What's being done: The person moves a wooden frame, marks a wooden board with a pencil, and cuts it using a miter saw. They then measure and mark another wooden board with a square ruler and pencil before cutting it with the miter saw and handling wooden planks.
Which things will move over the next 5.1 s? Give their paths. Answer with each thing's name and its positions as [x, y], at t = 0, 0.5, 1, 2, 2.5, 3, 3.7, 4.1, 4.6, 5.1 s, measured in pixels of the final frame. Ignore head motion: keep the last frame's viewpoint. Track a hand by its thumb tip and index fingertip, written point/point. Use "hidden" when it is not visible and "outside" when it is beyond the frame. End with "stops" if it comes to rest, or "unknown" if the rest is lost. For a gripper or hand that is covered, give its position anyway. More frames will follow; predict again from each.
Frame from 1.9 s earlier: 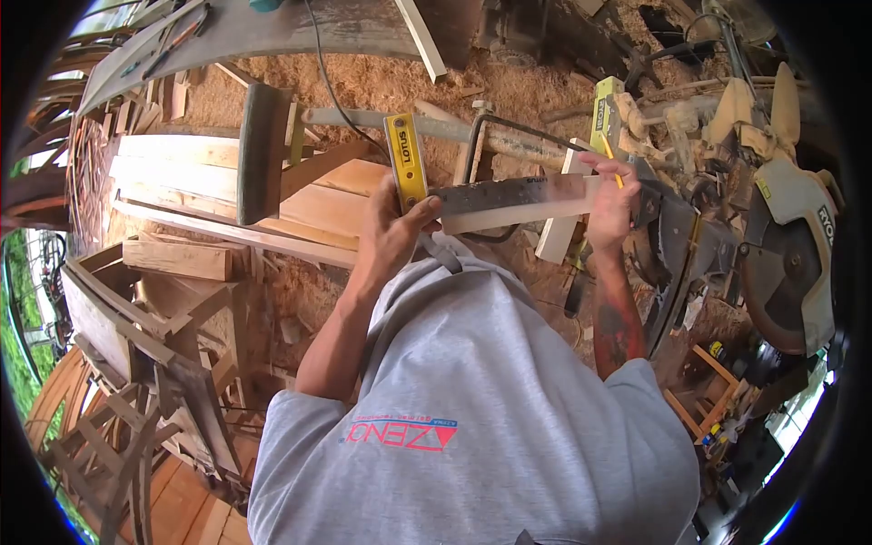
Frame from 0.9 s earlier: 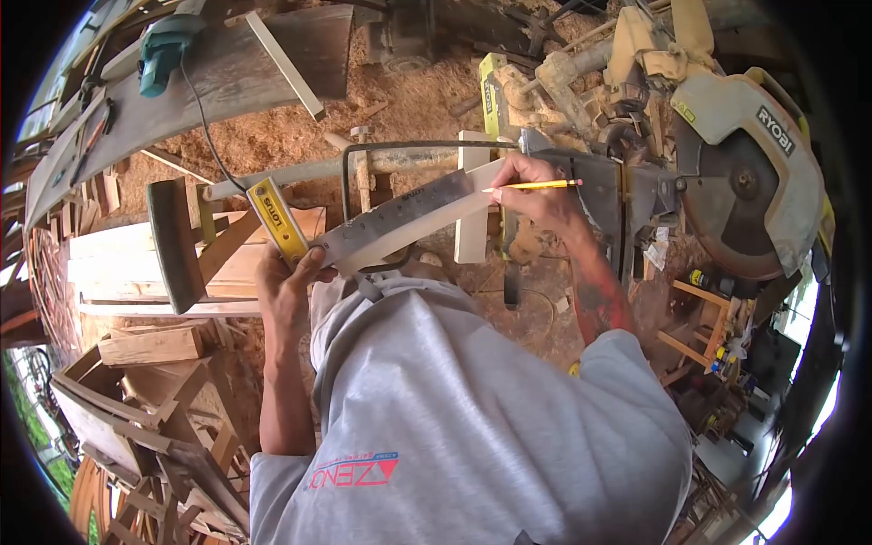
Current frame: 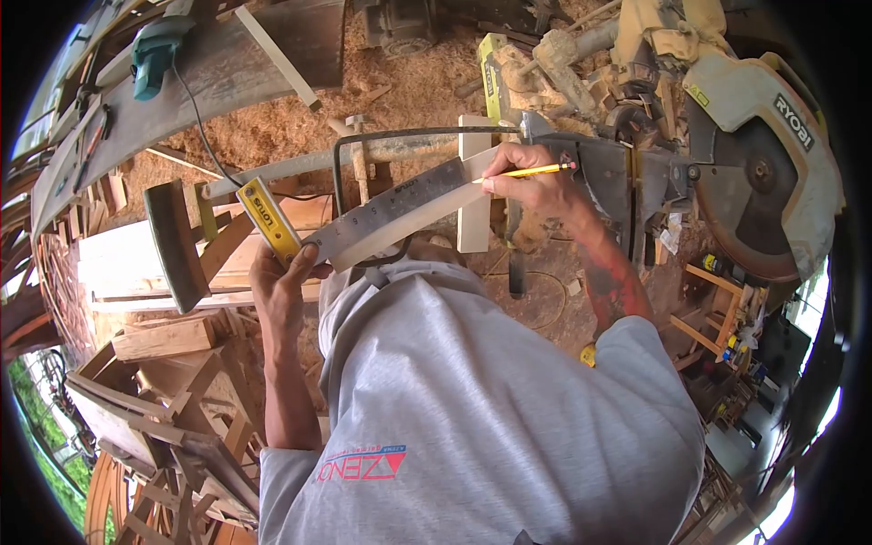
try square with yellow handle: [346, 229] [345, 228] [346, 232] [263, 204] [399, 193] [452, 187] [463, 185] stops
yellow pencil: [531, 170] [532, 169] [535, 162] [502, 191] [552, 266] [652, 231] [809, 340] [794, 324] [770, 302] [759, 300]
short pale wooden board with a knot: [413, 219] [412, 218] [415, 219] [409, 211] [449, 239] [594, 186] [614, 169] [624, 165] [613, 159] [626, 163]
Ryobi miter saw: [760, 166] [760, 166] [760, 166] [760, 166] [760, 166] [760, 166] [760, 166] [754, 178] [706, 170] [693, 171]
left hand: [311, 242]/[306, 238] [311, 240]/[306, 238] [314, 243]/[307, 236] [255, 225]/[254, 221] [387, 232]/[396, 231] [442, 204]/[448, 221] [573, 185]/[577, 154] [603, 180]/[609, 159] [628, 178]/[632, 142] [625, 180]/[637, 145]
right hand: [489, 183]/[491, 180] [488, 181]/[492, 180] [495, 176]/[496, 174] [486, 193]/[492, 170] [525, 270]/[549, 252] [630, 226]/[656, 221] [828, 305]/[836, 287] unknown

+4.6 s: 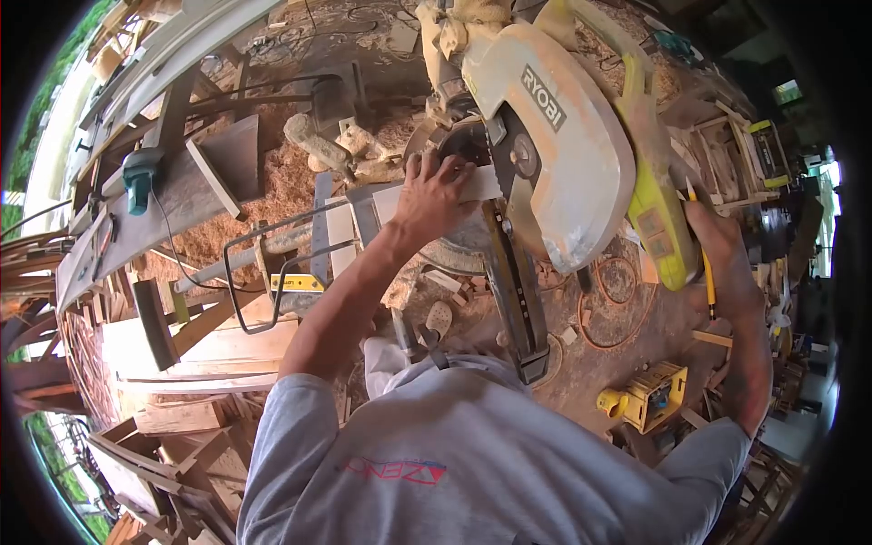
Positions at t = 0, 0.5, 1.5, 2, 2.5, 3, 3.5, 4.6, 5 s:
yellow pencil: [704, 256] [694, 264] [694, 261] [691, 261] [677, 265] [641, 275] [664, 312] [790, 154] [787, 158]
short pale wooden board with a knot: [450, 188] [456, 186] [458, 185] [457, 186] [455, 187] [454, 187] [437, 195] [429, 199] [425, 196]
Ryobi miter saw: [552, 143] [550, 154] [552, 159] [552, 159] [549, 159] [530, 160] [545, 139] [570, 62] [589, 71]
left hand: [475, 199]/[467, 162] [465, 204]/[460, 162] [456, 205]/[449, 183] [455, 206]/[448, 183] [451, 204]/[447, 186] [457, 205]/[453, 183] [456, 206]/[449, 192] [430, 226]/[396, 199] [414, 225]/[364, 197]
right hand: [671, 261]/[676, 210] [670, 291]/[675, 221] [658, 294]/[675, 225] [651, 295]/[673, 226] [641, 304]/[665, 235] [612, 287]/[631, 247] [677, 307]/[675, 267] [755, 94]/[795, 108] [770, 96]/[804, 139]

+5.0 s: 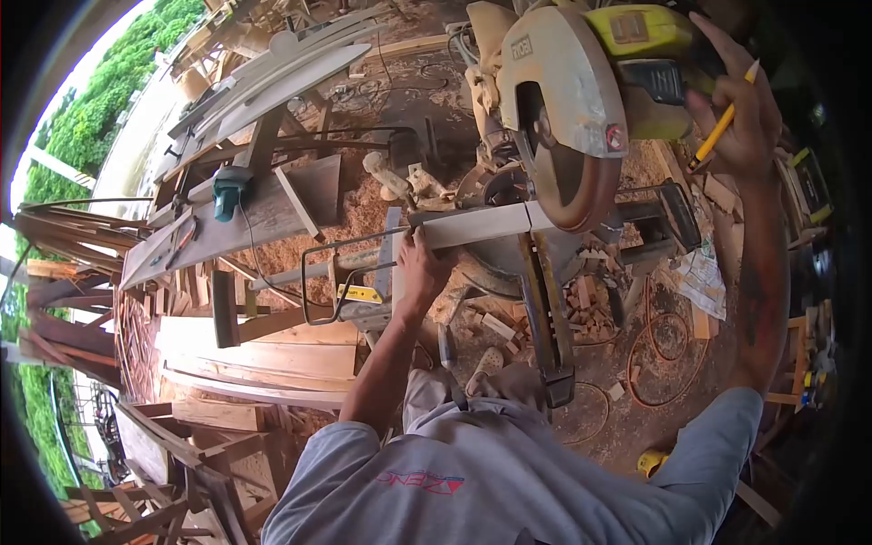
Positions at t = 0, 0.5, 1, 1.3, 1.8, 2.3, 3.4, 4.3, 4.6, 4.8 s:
yellow pencil: [723, 120] [728, 132] [398, 413] [304, 515] outside outside hidden hidden hidden hidden
short pale wooden board with a knot: [471, 226] [486, 251] [300, 479] [277, 531] outside outside hidden hidden hidden hidden
left hand: [461, 249]/[422, 224] [474, 284]/[454, 256] [323, 493]/[320, 470] [296, 536]/[284, 521] outside outside unknown
right hand: [696, 73]/[729, 91] [704, 112]/[722, 112] [377, 406]/[386, 407] [304, 525]/[286, 510] outside outside unknown

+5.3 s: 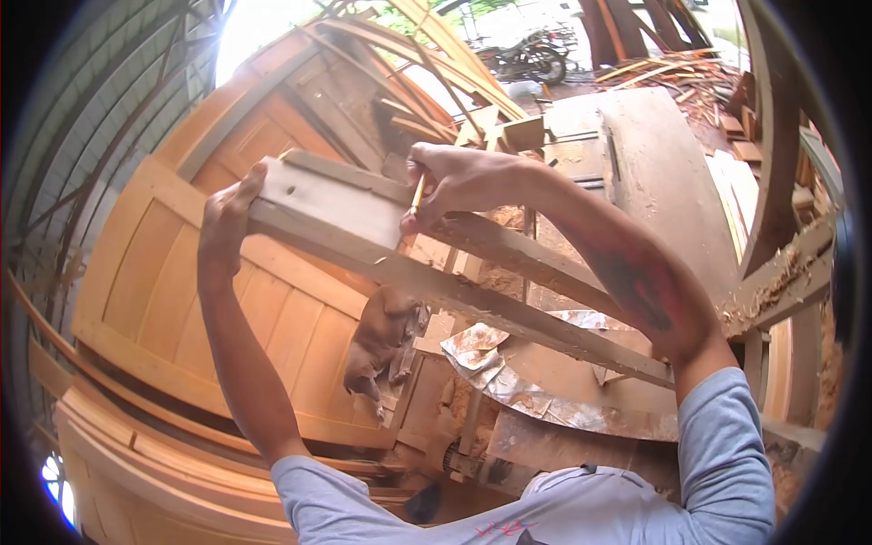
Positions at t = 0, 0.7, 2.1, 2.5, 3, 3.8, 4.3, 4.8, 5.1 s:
yellow pencil: [417, 199] [385, 201] [389, 89] [607, 512] hidden hidden hidden hidden hidden
short pale wooden board with a knot: [334, 206] [318, 188] [256, 122] [548, 372] hidden hidden hidden hidden hidden
left hand: [261, 161]/[275, 173] [228, 175]/[268, 175] [280, 204]/[267, 187] [426, 446]/[409, 335] unknown
right hand: [404, 225]/[419, 184] [389, 220]/[385, 203] [356, 74]/[321, 26] [609, 472]/[630, 481] unknown

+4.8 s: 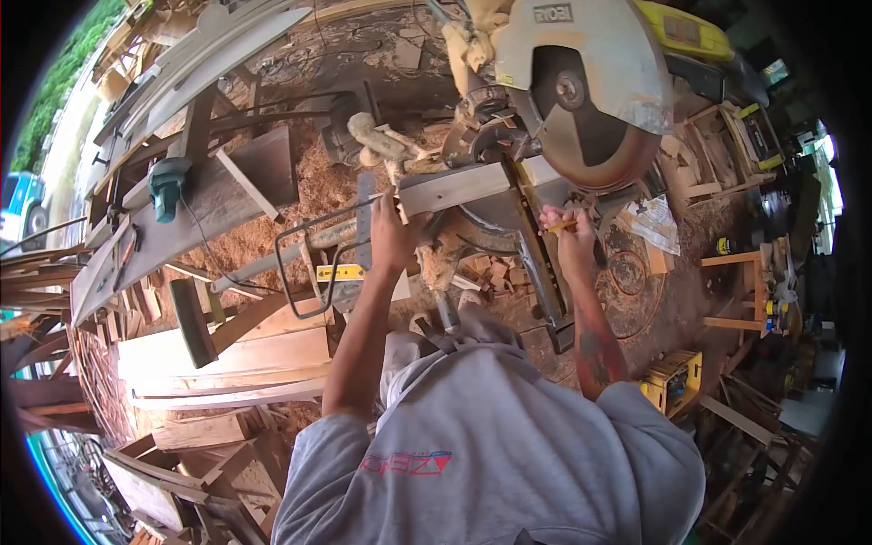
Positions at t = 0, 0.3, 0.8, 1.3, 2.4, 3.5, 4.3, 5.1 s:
try square with yellow handle: [362, 253] [362, 253] [361, 253] [366, 308] [412, 200] [402, 205] [399, 206] [406, 203]
yellow pencil: [560, 225] [547, 190] hidden hidden [501, 202] [510, 190] [541, 179] [533, 174]
short pale wooden board with a knot: [454, 188] [448, 192] [452, 193] [452, 193] [441, 201] [446, 202] stops
small pale wood offcut: [540, 170] [538, 171] [589, 308] hidden hidden hidden hidden hidden
left hand: [428, 214]/[396, 187] [431, 223]/[388, 201] [369, 271]/[354, 261] [371, 336]/[361, 341] [391, 215]/[402, 195] [390, 209]/[390, 203] stops
right hand: [549, 211]/[561, 216] [544, 187]/[553, 171] [587, 266]/[584, 265] [606, 269]/[600, 279] [479, 186]/[482, 170] [479, 180]/[479, 168] [509, 161]/[505, 153] [513, 176]/[514, 178]

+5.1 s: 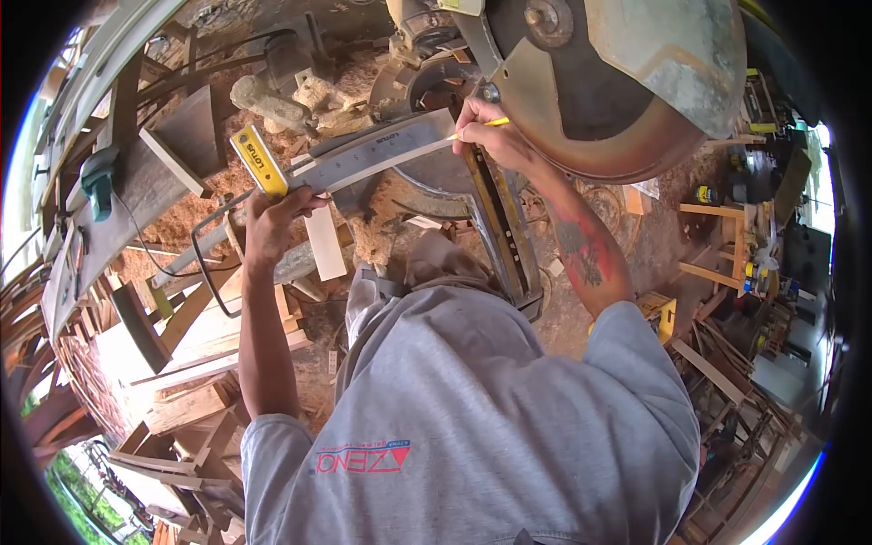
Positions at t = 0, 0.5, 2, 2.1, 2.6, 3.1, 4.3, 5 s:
try square with yellow handle: [327, 169] [326, 169] [321, 172] [310, 192] [318, 343] [279, 250] [291, 245] [291, 245]
yellow pencil: [488, 125] [484, 120] [487, 113] [471, 128] [530, 195] [531, 211] hidden [709, 211]
short pale wooden board with a knot: [384, 155] [383, 156] [383, 154] [383, 147] [383, 147] [383, 147] [412, 138] [426, 132]
Ryobi miter saw: [599, 41] [599, 41] [599, 41] [599, 41] [599, 41] [599, 41] [579, 38] [544, 89]
left hand: [303, 187]/[310, 181] [304, 187]/[311, 181] [301, 191]/[310, 188] [294, 209]/[298, 205] [332, 365]/[334, 358] [285, 254]/[296, 258] [402, 163]/[404, 140] [416, 153]/[417, 134]
right hand: [461, 128]/[463, 129] [455, 121]/[458, 126] [458, 116]/[461, 126] [471, 115]/[470, 124] [509, 185]/[504, 183] [513, 186]/[499, 198] [760, 102]/[763, 43] [674, 234]/[687, 176]

